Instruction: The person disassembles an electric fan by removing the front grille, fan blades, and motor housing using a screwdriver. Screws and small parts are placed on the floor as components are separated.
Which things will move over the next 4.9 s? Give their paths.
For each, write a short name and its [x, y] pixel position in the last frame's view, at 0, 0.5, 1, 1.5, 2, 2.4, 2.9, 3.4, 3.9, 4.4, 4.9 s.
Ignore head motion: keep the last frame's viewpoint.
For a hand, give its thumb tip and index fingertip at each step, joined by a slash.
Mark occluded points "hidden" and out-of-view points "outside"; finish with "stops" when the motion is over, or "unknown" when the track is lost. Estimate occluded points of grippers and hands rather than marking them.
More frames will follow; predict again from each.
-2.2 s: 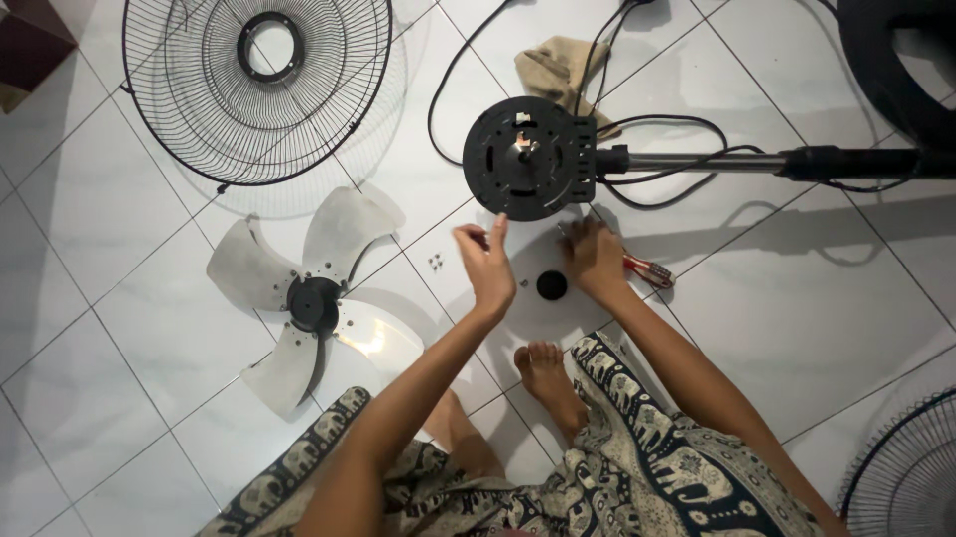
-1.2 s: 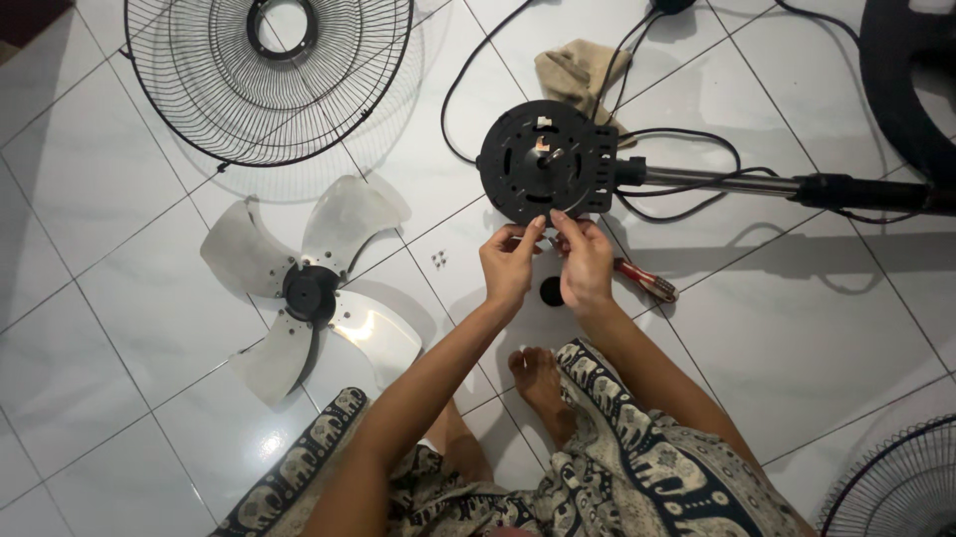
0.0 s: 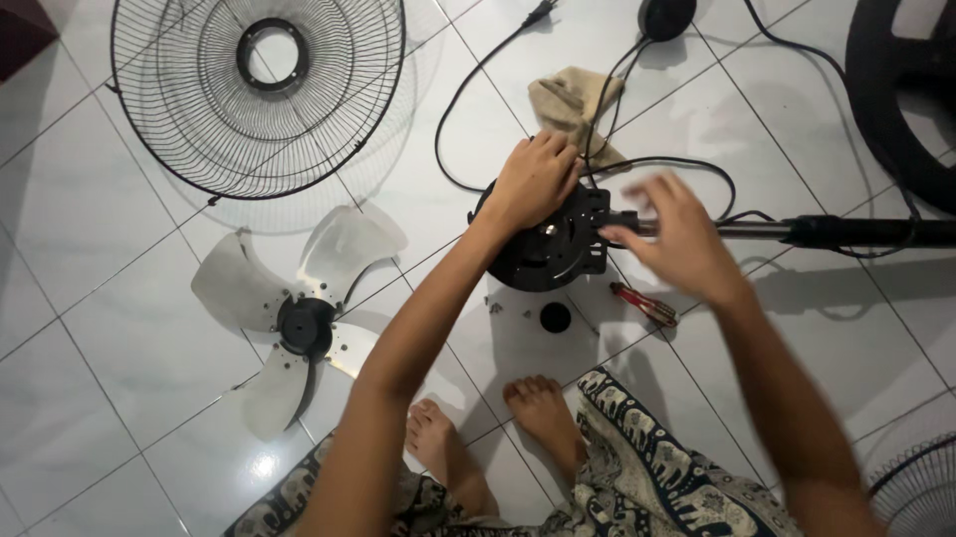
black fan motor housing on stand pole: [553, 224] [550, 234] [547, 254] [545, 280] [524, 268] [533, 179] [521, 203] [521, 203] [521, 203] [521, 203] [524, 191]
round black motor cover plate: [542, 236] [538, 253] [539, 276] [541, 305] [537, 309] [536, 240] [537, 245] stops
thin metal screwdriver shaft: hidden [578, 317] [578, 317] [578, 317] [578, 317] [578, 317] [578, 317] [578, 317] [578, 317] [578, 317] [561, 287]
left hand: [580, 167]/[572, 159] [575, 160]/[561, 180] [585, 168]/[558, 205] [586, 217]/[556, 233] [518, 300]/[492, 266] [511, 191]/[488, 180] [473, 219]/[445, 198] [505, 224]/[479, 211] [499, 231]/[477, 231] [526, 247]/[515, 217] [554, 247]/[549, 223]
right hand: [601, 243]/[622, 215] [586, 244]/[603, 197] [584, 258]/[587, 227] [572, 294]/[570, 256] [567, 299]/[584, 266] [577, 236]/[567, 210] [518, 395]/[494, 332] outside/[447, 535] [490, 503]/outside [602, 276]/[605, 262] [565, 305]/[575, 290]

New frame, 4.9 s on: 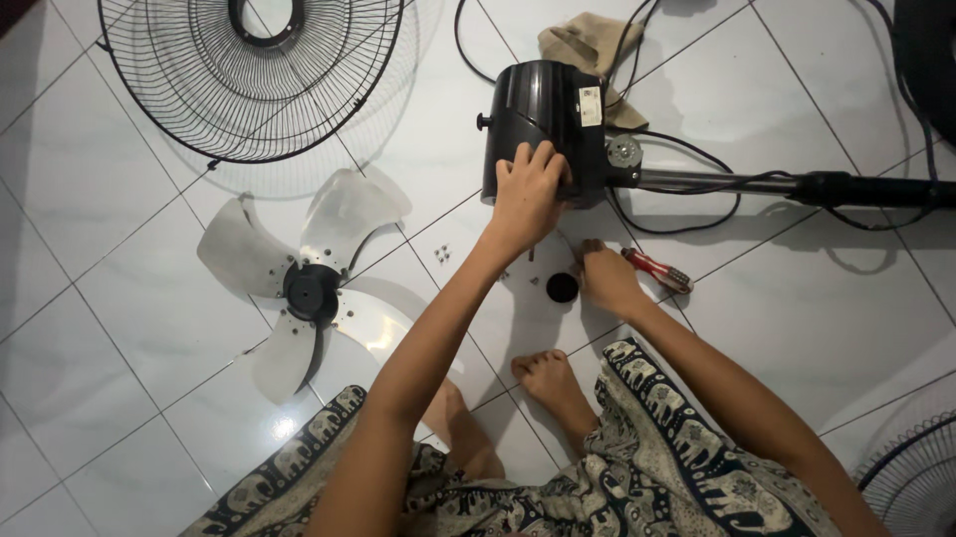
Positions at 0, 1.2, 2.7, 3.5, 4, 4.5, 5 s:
black fan motor housing on stand pole: [544, 128] [500, 120] [497, 119] [493, 120] [481, 114] [485, 125] [478, 134]
round black motor cover plate: [559, 200] [510, 187] [514, 185] [509, 191] [504, 193] [505, 200] [498, 202]
thin metal screwdriver shaft: [572, 251] [558, 204] [553, 202] [542, 165] [538, 170] [547, 182] [546, 183]
left hand: [568, 204]/[564, 178] [510, 191]/[505, 169] [521, 187]/[499, 167] [537, 198]/[493, 172] [534, 200]/[497, 172] stops
right hand: [577, 269]/[587, 254] [568, 215]/[568, 205] [565, 224]/[560, 202] [550, 161]/[553, 154] [545, 165]/[545, 158] [551, 182]/[558, 172] [556, 184]/[570, 178]

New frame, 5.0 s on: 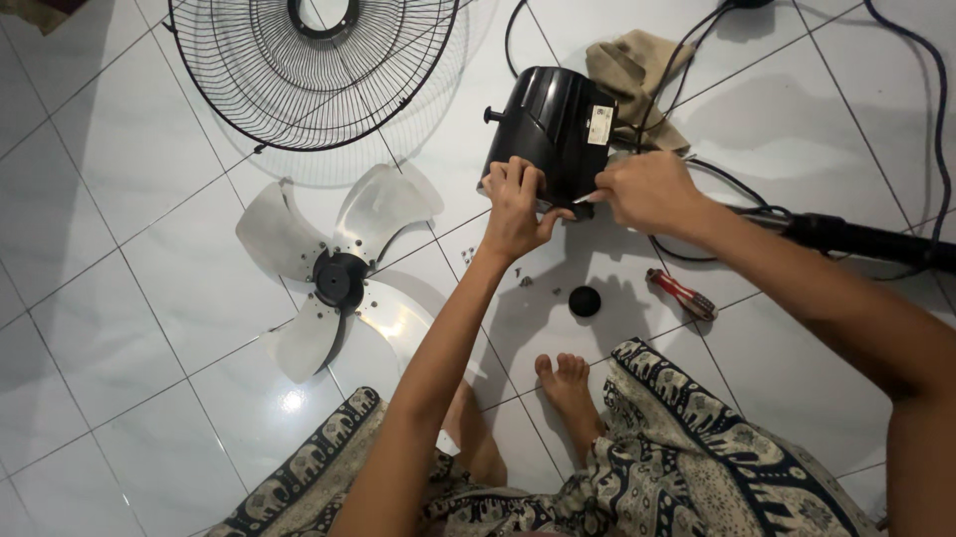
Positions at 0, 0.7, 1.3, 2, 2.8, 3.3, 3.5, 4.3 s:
thin metal screwdriver shaft: [590, 195] [577, 200] [576, 209] [577, 179] [562, 186] [552, 189] [564, 176] [555, 179]
left hand: [573, 214]/[543, 184] [564, 221]/[543, 193] [562, 218]/[545, 193] [554, 202]/[548, 174] [533, 188]/[504, 149] [533, 217]/[494, 163] [525, 215]/[487, 168] [520, 212]/[488, 176]
right hand: [599, 198]/[613, 194] [587, 193]/[586, 193] [591, 214]/[598, 205] [584, 180]/[599, 180] [571, 169]/[580, 157] [555, 191]/[574, 189] [571, 176]/[580, 176] [573, 189]/[584, 183]

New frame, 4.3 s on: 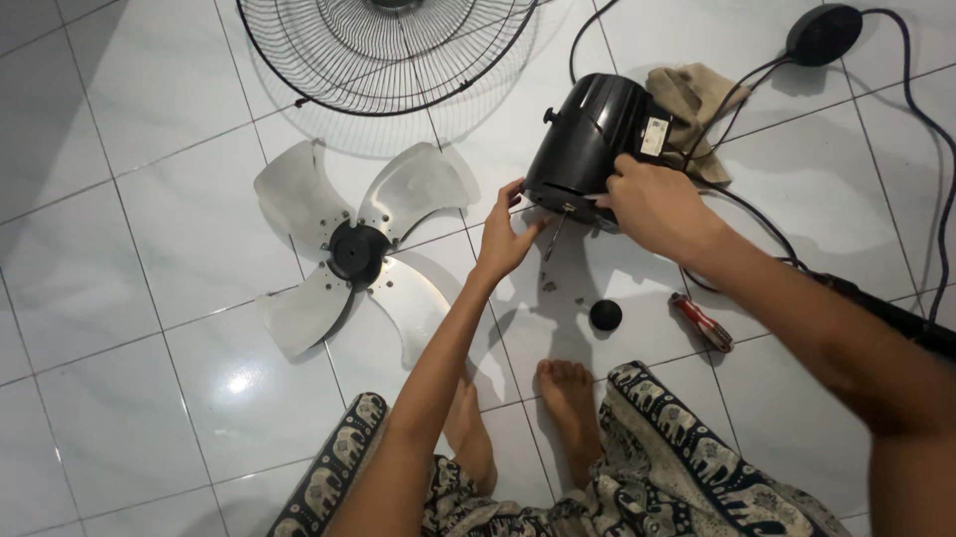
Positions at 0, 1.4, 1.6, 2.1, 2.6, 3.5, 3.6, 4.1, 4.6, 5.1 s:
black fan motor housing on stand pole: [596, 145] [598, 149] [598, 149] [592, 150] [597, 146] [610, 146] [610, 148] [609, 152] [626, 159] [633, 163]
round black motor cover plate: [566, 206] [548, 260] [553, 261] [559, 264] [542, 278] [472, 168] [485, 171] [518, 160] stops
thin metal screwdriver shaft: [599, 197] [611, 270] [659, 260] [659, 242] [677, 222] [684, 228] [684, 230] [677, 239] [687, 248] [698, 253]
left hand: [549, 221]/[522, 178] [525, 233]/[515, 216] [523, 235]/[508, 220] [516, 235]/[509, 228] [501, 241]/[492, 231] [436, 168]/[420, 141] [447, 173]/[431, 141] [574, 198]/[542, 151] [582, 203]/[583, 153] [600, 178]/[606, 132]
right hand: [615, 210]/[628, 206] [620, 272]/[640, 280] [656, 255]/[684, 260] [662, 236]/[676, 232] [666, 228]/[694, 224] [671, 234]/[699, 220] [670, 235]/[698, 222] [665, 243]/[690, 239] [671, 256]/[694, 252] [683, 259]/[709, 257]

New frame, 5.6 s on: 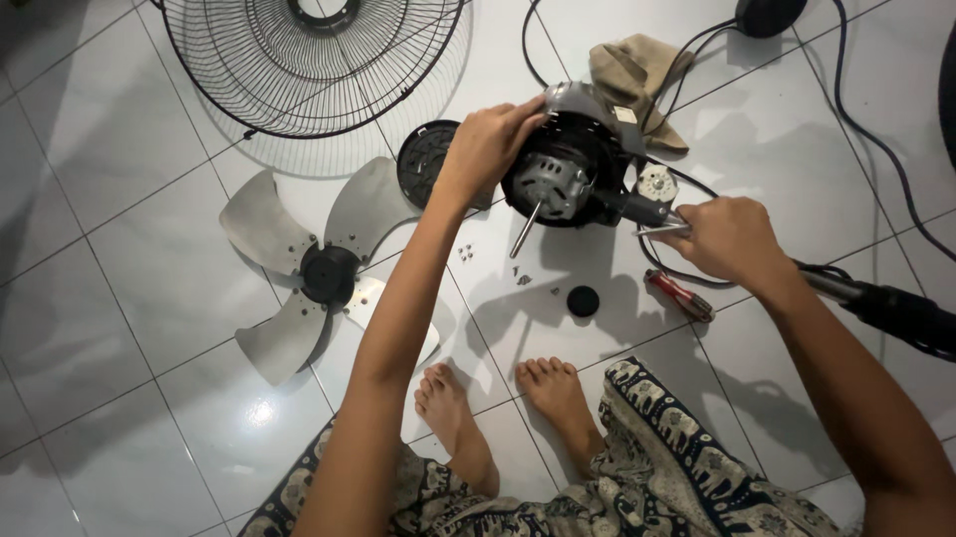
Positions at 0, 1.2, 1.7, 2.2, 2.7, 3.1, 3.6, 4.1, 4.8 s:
black fan motor housing on stand pole: [574, 155] [568, 160] [567, 161] [574, 162] [577, 163] [578, 164] [580, 164] [580, 166] [591, 171]
thin metal screwdriver shaft: [663, 230] [653, 245] [650, 245] [659, 245] [661, 249] [662, 250] [667, 242] [658, 246] [668, 254]
left hand: [541, 119]/[547, 93] [535, 125]/[539, 104] [527, 134]/[538, 110] [545, 131]/[551, 107] [553, 131]/[556, 111] [550, 132]/[554, 112] [553, 125]/[558, 108] [544, 139]/[555, 117] [517, 200]/[526, 150]
right hand: [652, 240]/[690, 232] [643, 251]/[684, 250] [641, 252]/[680, 248] [648, 254]/[684, 250] [643, 257]/[678, 254] [645, 259]/[687, 256] [649, 257]/[685, 259] stops

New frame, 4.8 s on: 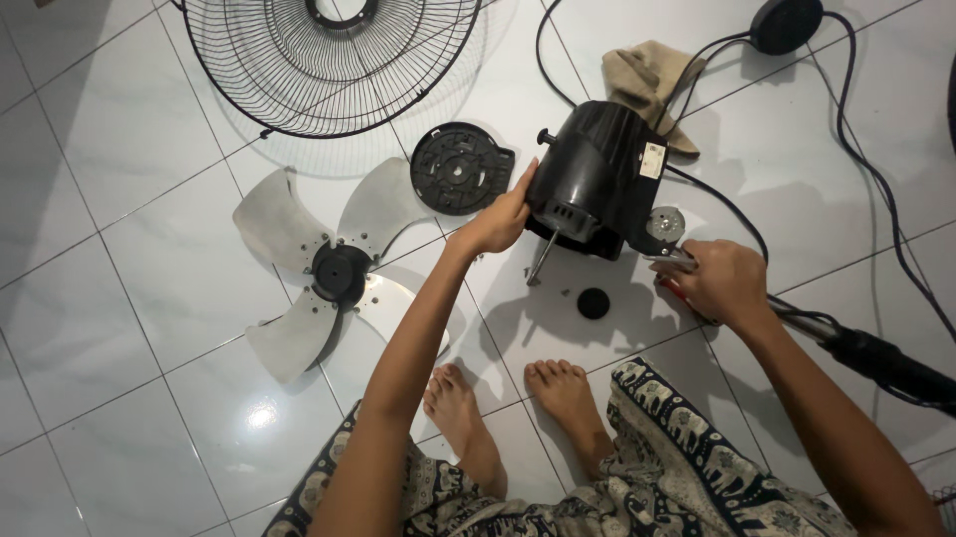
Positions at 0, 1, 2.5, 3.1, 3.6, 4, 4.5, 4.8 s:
black fan motor housing on stand pole: [596, 179] [598, 168] [592, 166] [576, 176] [581, 175] stops
thin metal screwdriver shaft: [672, 261] [679, 286] [695, 256] [682, 258] stops
translucent four-blade fan propeller: [341, 273] [341, 273] [341, 273] [291, 290] [217, 275] [233, 286] stops
left hand: [522, 208]/[531, 158] [529, 197]/[504, 147] [391, 368]/[398, 345] [367, 343]/[365, 348] [270, 329]/[272, 339] [303, 352]/[299, 351] [329, 339]/[320, 334] [331, 335]/[332, 332]
right hand: [651, 268]/[683, 267] [655, 270]/[709, 274] [661, 266]/[693, 262] [649, 274]/[680, 273] [659, 274]/[686, 275] [655, 274]/[683, 275] stops

